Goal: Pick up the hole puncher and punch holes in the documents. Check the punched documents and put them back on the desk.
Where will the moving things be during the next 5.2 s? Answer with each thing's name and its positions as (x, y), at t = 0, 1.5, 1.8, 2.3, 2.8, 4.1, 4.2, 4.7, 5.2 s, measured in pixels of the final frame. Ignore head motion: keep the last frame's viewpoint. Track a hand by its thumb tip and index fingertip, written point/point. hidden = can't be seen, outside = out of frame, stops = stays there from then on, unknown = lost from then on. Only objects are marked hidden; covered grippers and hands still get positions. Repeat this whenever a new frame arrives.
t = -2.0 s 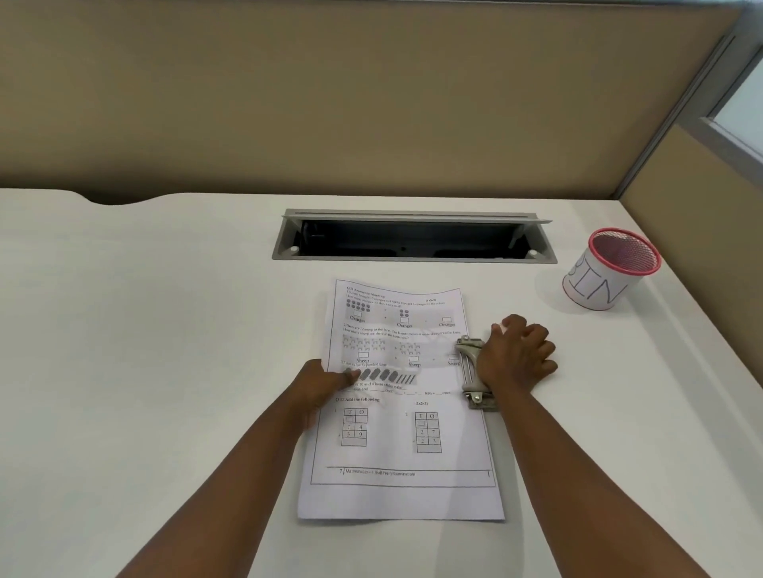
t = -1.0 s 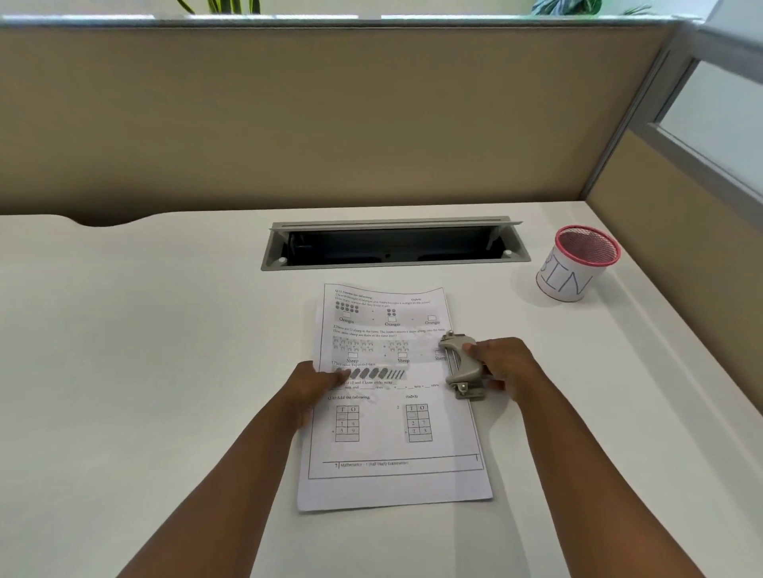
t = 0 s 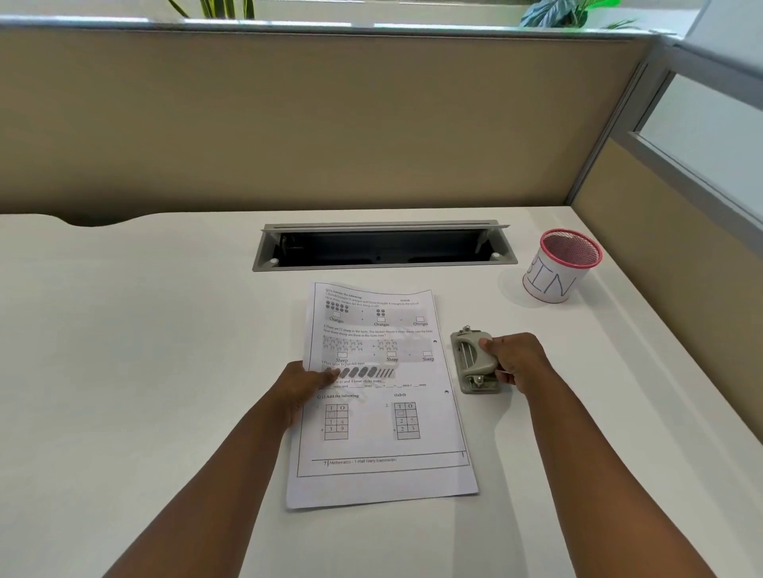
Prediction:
printed paper documents: (379, 392) (318, 301) (295, 305) (274, 274) (290, 305) (276, 318) (258, 318) (305, 291) (287, 295)
left hand: (341, 373)/(334, 371) (277, 335)/(268, 308) (254, 323)/(254, 306) (254, 315)/(245, 308) (165, 334)/(181, 324) (191, 338)/(190, 330) (183, 331)/(181, 321) (212, 341)/(217, 331) (213, 304)/(217, 304)
right hand: (479, 342)/(489, 354) (379, 343)/(379, 333) (361, 343)/(368, 320) (345, 365)/(352, 347) (391, 343)/(395, 333) (376, 333)/(403, 307) (379, 327)/(430, 304) (342, 344)/(346, 330) (359, 322)/(361, 318)

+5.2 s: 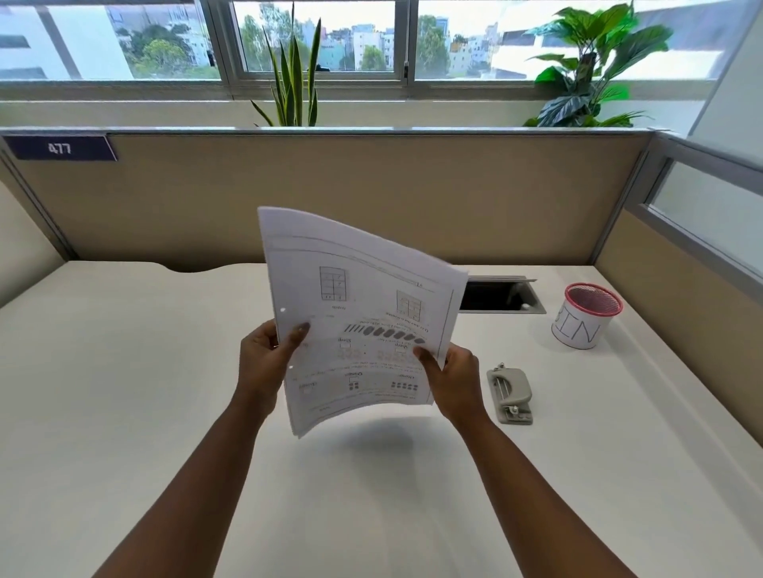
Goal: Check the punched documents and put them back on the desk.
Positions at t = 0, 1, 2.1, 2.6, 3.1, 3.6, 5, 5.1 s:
printed paper documents: (360, 322) (340, 303) (358, 330) (352, 350) (333, 340) (358, 318) (252, 313) (255, 316)
left hand: (307, 325)/(310, 325) (305, 317)/(308, 304) (283, 346)/(272, 325) (284, 361)/(276, 341) (275, 345)/(275, 334) (323, 355)/(309, 342) (197, 343)/(187, 342) (201, 341)/(189, 341)
right hand: (414, 346)/(414, 345) (412, 364)/(455, 341) (427, 363)/(432, 355) (422, 381)/(426, 366) (433, 364)/(467, 353) (391, 372)/(390, 361) (294, 330)/(295, 323) (293, 332)/(297, 324)

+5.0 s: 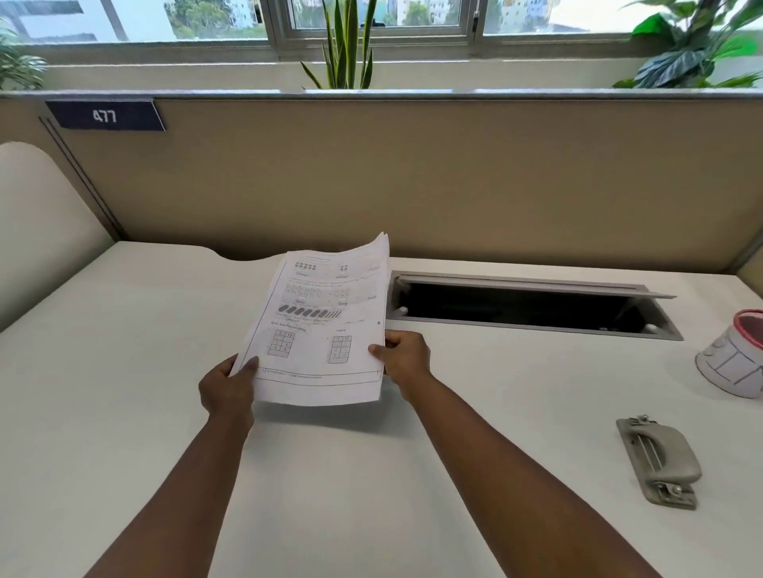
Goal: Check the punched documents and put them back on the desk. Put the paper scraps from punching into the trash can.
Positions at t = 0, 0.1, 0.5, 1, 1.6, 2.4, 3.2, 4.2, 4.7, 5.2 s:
tiny paper scraps: hidden hidden hidden hidden hidden hidden (603, 472) (614, 455) (648, 434) (707, 421)
left hand: (258, 357)/(245, 353) (261, 353)/(247, 350) (268, 347)/(256, 345) (268, 346)/(255, 346) (347, 366)/(347, 348) (497, 461)/(482, 411) (496, 459)/(483, 411) (498, 460)/(484, 411) (488, 455)/(482, 415) (580, 394)/(586, 361)
right hand: (370, 349)/(370, 338) (368, 350)/(370, 338) (370, 346)/(373, 342) (390, 344)/(394, 344) (516, 387)/(502, 379) (620, 432)/(592, 420) (631, 486)/(609, 482) (619, 455)/(618, 453) (649, 430)/(650, 422) (704, 422)/(721, 415)

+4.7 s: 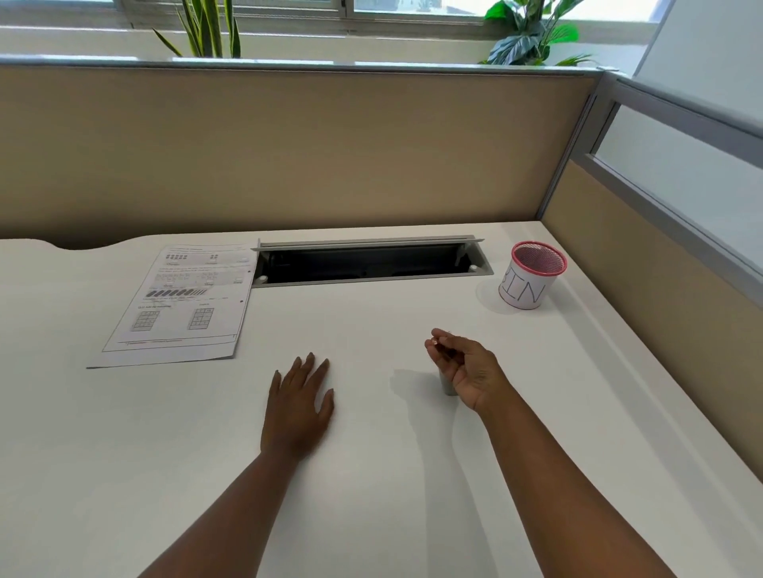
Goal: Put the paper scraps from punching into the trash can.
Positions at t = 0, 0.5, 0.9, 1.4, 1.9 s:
tiny paper scraps: (435, 342) (474, 325) (538, 267) (540, 255) hidden
left hand: (326, 388)/(324, 356) (397, 323)/(404, 297) (496, 294)/(512, 269) (504, 289)/(529, 256) (499, 295)/(525, 255)
right hand: (436, 340)/(435, 333) (474, 326)/(480, 318) (538, 270)/(535, 266) (545, 255)/(537, 251) (545, 250)/(540, 245)

